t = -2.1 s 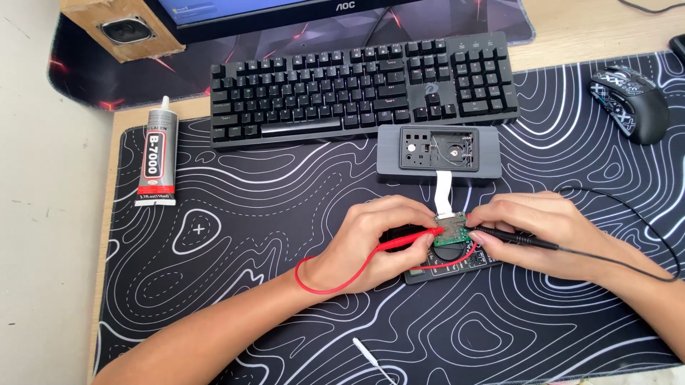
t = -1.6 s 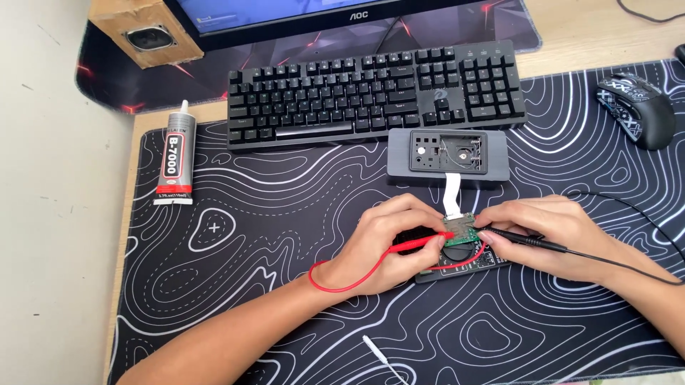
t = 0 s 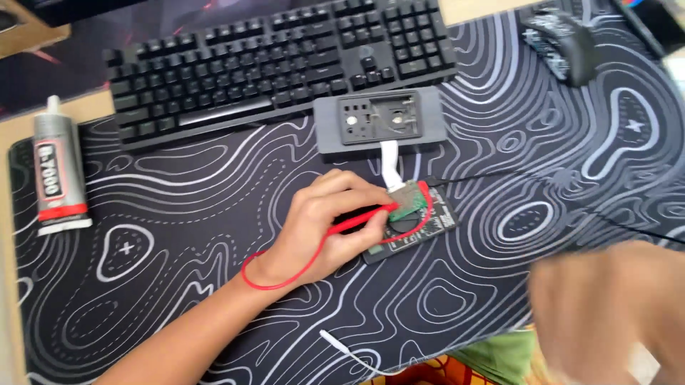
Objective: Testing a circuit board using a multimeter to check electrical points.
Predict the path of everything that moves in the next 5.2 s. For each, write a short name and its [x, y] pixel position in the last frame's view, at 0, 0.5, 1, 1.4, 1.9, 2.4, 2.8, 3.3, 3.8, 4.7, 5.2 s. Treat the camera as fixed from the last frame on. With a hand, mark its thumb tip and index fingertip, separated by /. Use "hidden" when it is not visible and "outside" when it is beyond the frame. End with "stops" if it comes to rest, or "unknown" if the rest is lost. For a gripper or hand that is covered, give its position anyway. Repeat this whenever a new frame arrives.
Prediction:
black multimeter probe: hidden hidden hidden [466, 195] [466, 197] [469, 200] [472, 200] [473, 200] [473, 198] [475, 208] [467, 212]
right hand: [590, 293]/[581, 302] outside/[659, 355] [546, 270]/[548, 284] [427, 204]/[418, 195] [428, 205]/[416, 198] [428, 206]/[417, 199] [429, 206]/[419, 199] [430, 208]/[418, 199] [431, 208]/[419, 199] [433, 212]/[424, 202] [441, 219]/[430, 206]

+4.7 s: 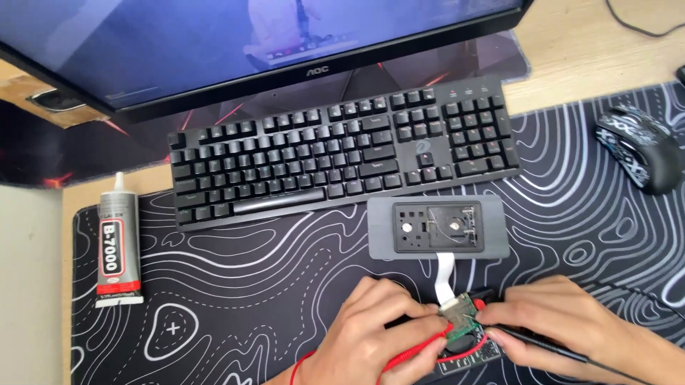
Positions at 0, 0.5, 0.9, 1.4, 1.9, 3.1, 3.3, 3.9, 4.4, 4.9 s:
black multimeter probe: [539, 342] [525, 330] [525, 329] [527, 329] [529, 328] [537, 340] [537, 341] [537, 342] [537, 340] [542, 337]

